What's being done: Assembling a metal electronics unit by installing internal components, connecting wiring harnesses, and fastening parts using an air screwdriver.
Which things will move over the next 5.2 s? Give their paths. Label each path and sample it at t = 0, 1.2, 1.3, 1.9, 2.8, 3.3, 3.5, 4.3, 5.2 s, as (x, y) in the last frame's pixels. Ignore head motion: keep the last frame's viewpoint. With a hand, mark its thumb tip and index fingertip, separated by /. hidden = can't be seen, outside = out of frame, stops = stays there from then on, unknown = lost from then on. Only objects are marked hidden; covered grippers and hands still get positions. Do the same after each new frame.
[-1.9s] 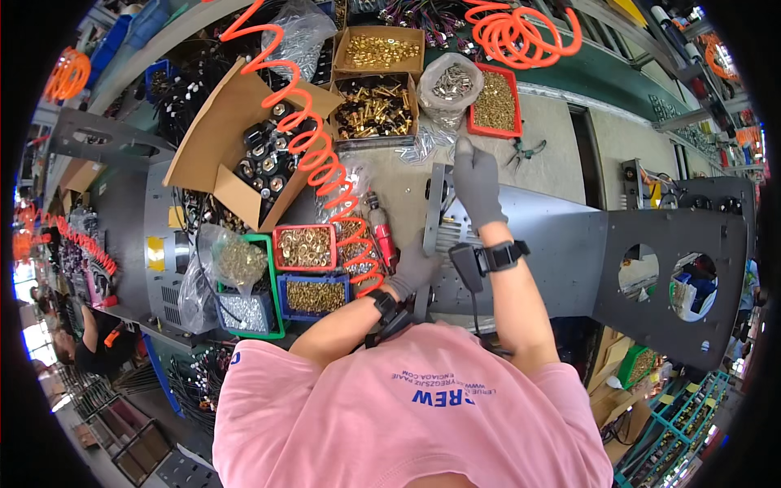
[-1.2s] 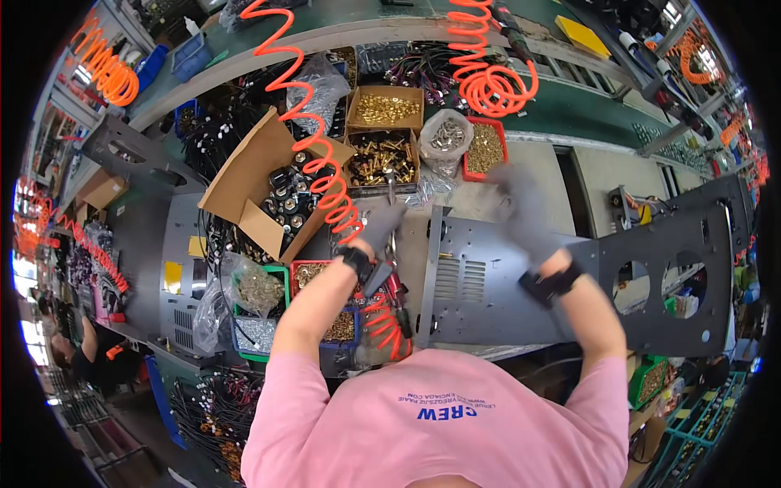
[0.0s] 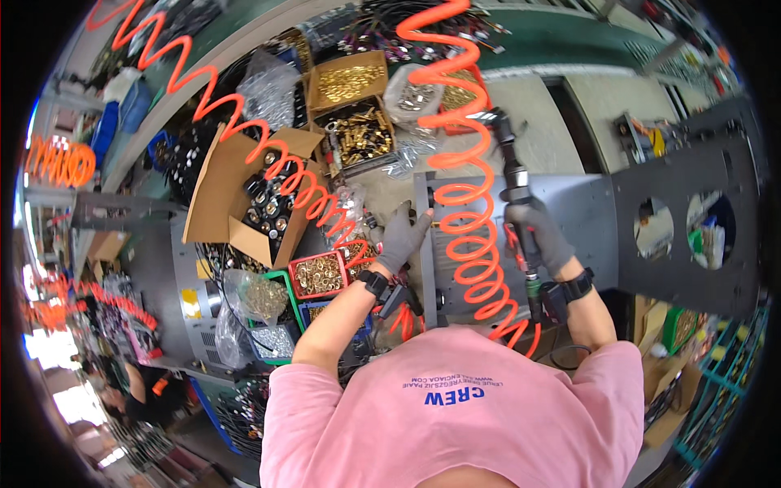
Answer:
grey bent metal chassis: (586, 232) (576, 236) (577, 236) (606, 254) (585, 282) (577, 284) (575, 284) (568, 280) (591, 274)
black pneumatic ratchet wrench: (517, 195) (471, 245) (472, 244) (471, 254) (482, 339) (482, 340) (480, 340) (477, 341) (522, 257)
left hand: (427, 214)/(412, 202) (433, 234)/(428, 222) (434, 234)/(429, 223) (431, 223)/(428, 213) (426, 245)/(420, 229) (430, 243)/(422, 231) (430, 244)/(420, 230) (434, 248)/(426, 230) (435, 249)/(426, 235)
right hand: (512, 214)/(504, 200) (459, 265)/(463, 255) (459, 263)/(463, 254) (460, 263)/(460, 261) (476, 358)/(474, 352) (470, 363)/(469, 358) (466, 367)/(466, 361) (469, 368)/(468, 366) (510, 290)/(515, 270)

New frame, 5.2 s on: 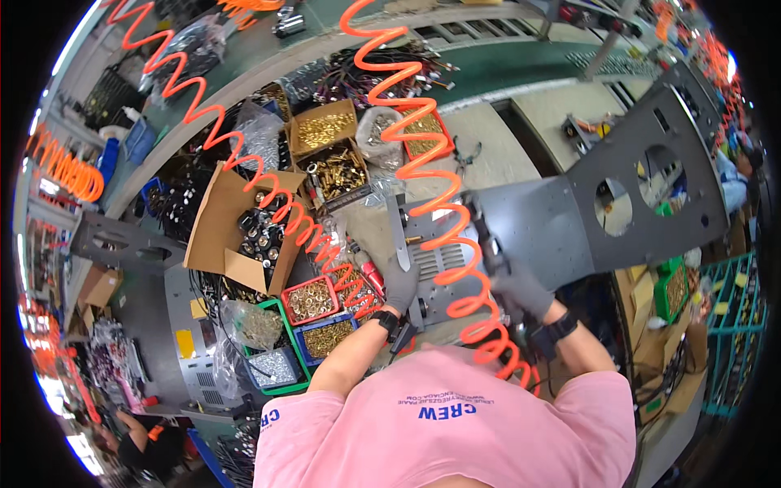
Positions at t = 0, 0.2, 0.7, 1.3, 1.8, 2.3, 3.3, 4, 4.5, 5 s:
grey bent metal chassis: (547, 232) (556, 229) (524, 201) (552, 218) (547, 272) (573, 338) (596, 286) (510, 218) (511, 225) (511, 225)
black pneumatic ratchet wrench: (493, 254) (486, 124) (366, 20) (388, 69) hidden hidden hidden hidden hidden hidden
red air screwdriver: (370, 271) (370, 271) (370, 271) (370, 271) (370, 271) (370, 271) (370, 271) (370, 271) (370, 271) (387, 283)
left hand: (414, 264)/(405, 254) (413, 265)/(404, 256) (417, 269)/(400, 259) (402, 272)/(412, 256) (410, 287)/(427, 280) (458, 378)/(474, 361) (582, 318)/(594, 304) (548, 350)/(562, 346) (331, 370)/(326, 364) (306, 363)/(304, 356)
right hand: (486, 280)/(488, 263) (476, 137)/(471, 126) (361, 32)/(356, 39) (490, 245)/(496, 234) (506, 315)/(531, 290) (514, 326)/(528, 309) (600, 275)/(587, 264) (557, 270)/(555, 261) (418, 293)/(402, 285) (381, 266)/(363, 270)

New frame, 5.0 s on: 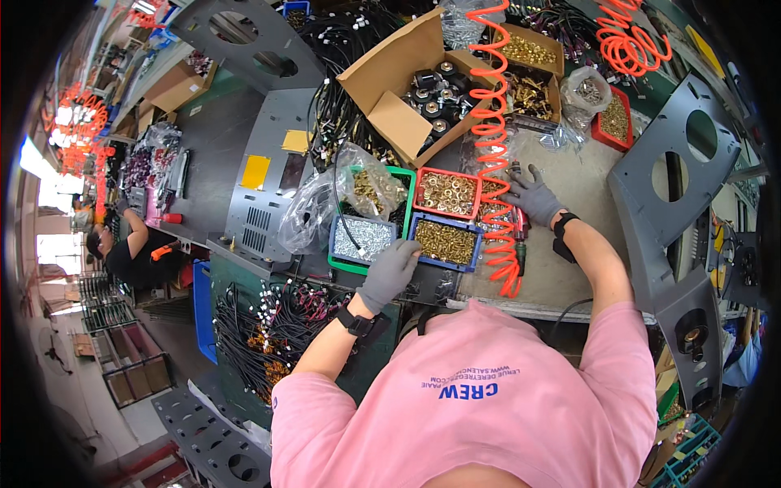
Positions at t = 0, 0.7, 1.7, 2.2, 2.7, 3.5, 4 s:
red air screwdriver: (519, 222) (543, 205) (526, 263) (525, 302) (527, 298) (522, 297) (581, 336)
left hand: (416, 255)/(418, 246) (376, 241)/(373, 229) (413, 239)/(427, 232) (427, 230)/(441, 233) (424, 232)/(435, 235) (421, 228)/(439, 227) (328, 224)/(329, 217)
right hand: (522, 203)/(504, 196) (550, 194)/(545, 181) (482, 258)/(498, 200) (483, 296)/(508, 247) (493, 291)/(513, 235) (495, 285)/(522, 224) (575, 325)/(630, 237)

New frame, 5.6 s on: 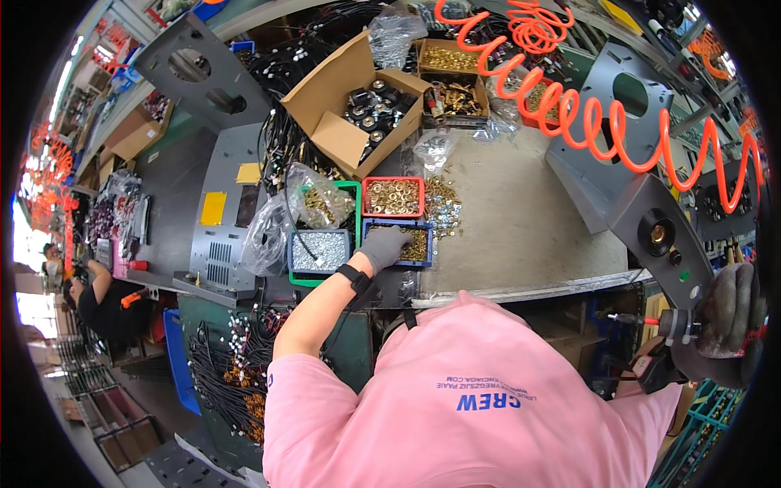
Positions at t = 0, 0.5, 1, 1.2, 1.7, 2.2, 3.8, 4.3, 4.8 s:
red air screwdriver: (722, 329) (716, 321) (708, 311) (704, 308) (690, 290) (703, 269) (651, 394) (644, 415) (689, 433)
round metal connector with black cable: hidden hidden hidden hidden hidden (305, 311) (538, 244) (572, 224) (613, 199)
left hand: (402, 251)/(407, 242) (383, 255)/(387, 241) (255, 307)/(251, 302) (259, 329)/(256, 325) (305, 345)/(298, 342) (315, 322)/(310, 321) (516, 238)/(517, 239) (526, 251)/(527, 252) (547, 128)/(555, 132)

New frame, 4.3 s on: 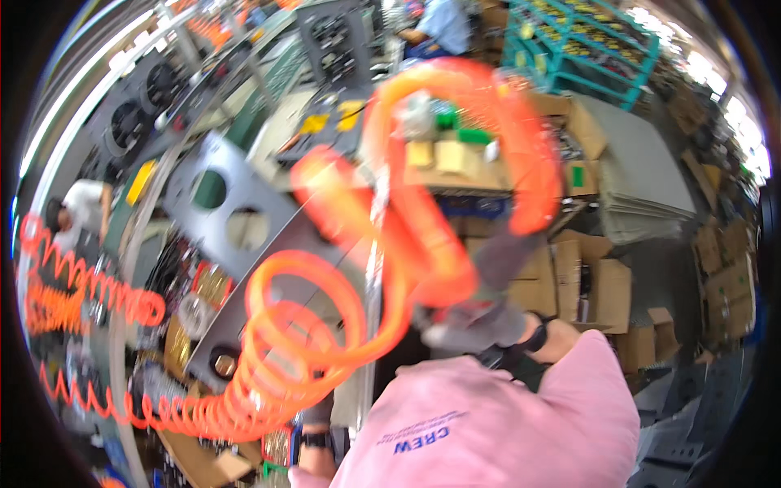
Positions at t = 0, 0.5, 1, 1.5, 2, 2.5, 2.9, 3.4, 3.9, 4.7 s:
grey bent metal chassis: (250, 256) (250, 256) (250, 256) (250, 256) (250, 256) (250, 256) (250, 256) (250, 256) (250, 256) (274, 257)
red air screwdriver: (470, 305) (440, 355) (417, 410) (373, 403) (357, 382) (327, 375) (330, 380) (314, 369) (310, 360) (289, 354)
round metal connector with black cable: (283, 338) (248, 315) (205, 284) (264, 272) (291, 294) (291, 293) (268, 267) (296, 294) (277, 296) (266, 300)
left hand: (316, 366)/(321, 359) (205, 357)/(210, 344) (202, 291)/(215, 269) (262, 293)/(283, 279) (273, 291)/(296, 277) (268, 290)/(287, 284) (260, 282)/(278, 276) (269, 295)/(291, 285) (236, 311)/(271, 304) (225, 307)/(268, 304)
right hand: (424, 325)/(426, 318) (435, 362)/(465, 318) (416, 426)/(459, 406) (386, 455)/(404, 413) (372, 433)/(382, 377) (329, 396)/(347, 372) (328, 408)/(350, 378) (316, 376)/(313, 362) (312, 379)/(319, 344) (291, 368)/(284, 329)

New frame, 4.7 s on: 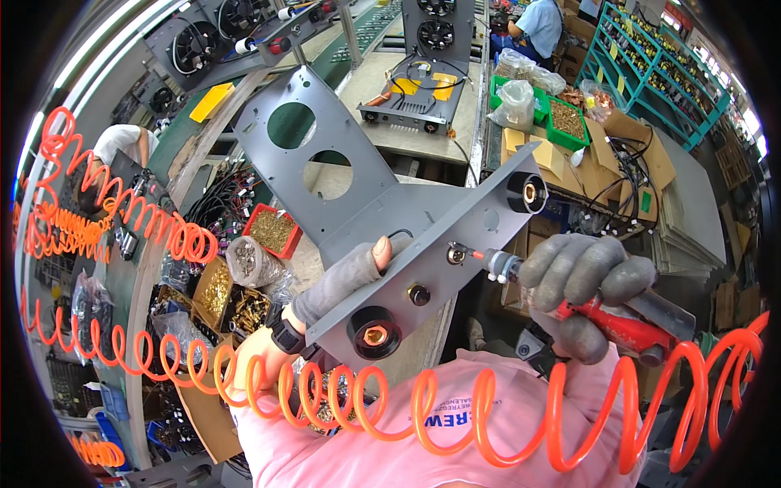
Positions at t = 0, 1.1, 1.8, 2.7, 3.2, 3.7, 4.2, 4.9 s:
grey bent metal chassis: (393, 210) (374, 228) (340, 321) stops
red air screwdriver: (592, 311) (577, 297) (639, 376) (599, 331) (503, 344) (501, 358) (551, 329) (609, 320)
left hand: (396, 257)/(431, 261) (415, 263)/(436, 262) (348, 305)/(338, 294) (371, 400)/(362, 393) outside outside (348, 469)/(344, 473) (373, 419)/(369, 413)
right hand: (564, 331)/(616, 282) (556, 328)/(597, 279) (632, 407)/(665, 377) (585, 350)/(597, 322) (491, 365)/(481, 344) (490, 371)/(469, 362) (537, 351)/(539, 316) (612, 353)/(621, 309)

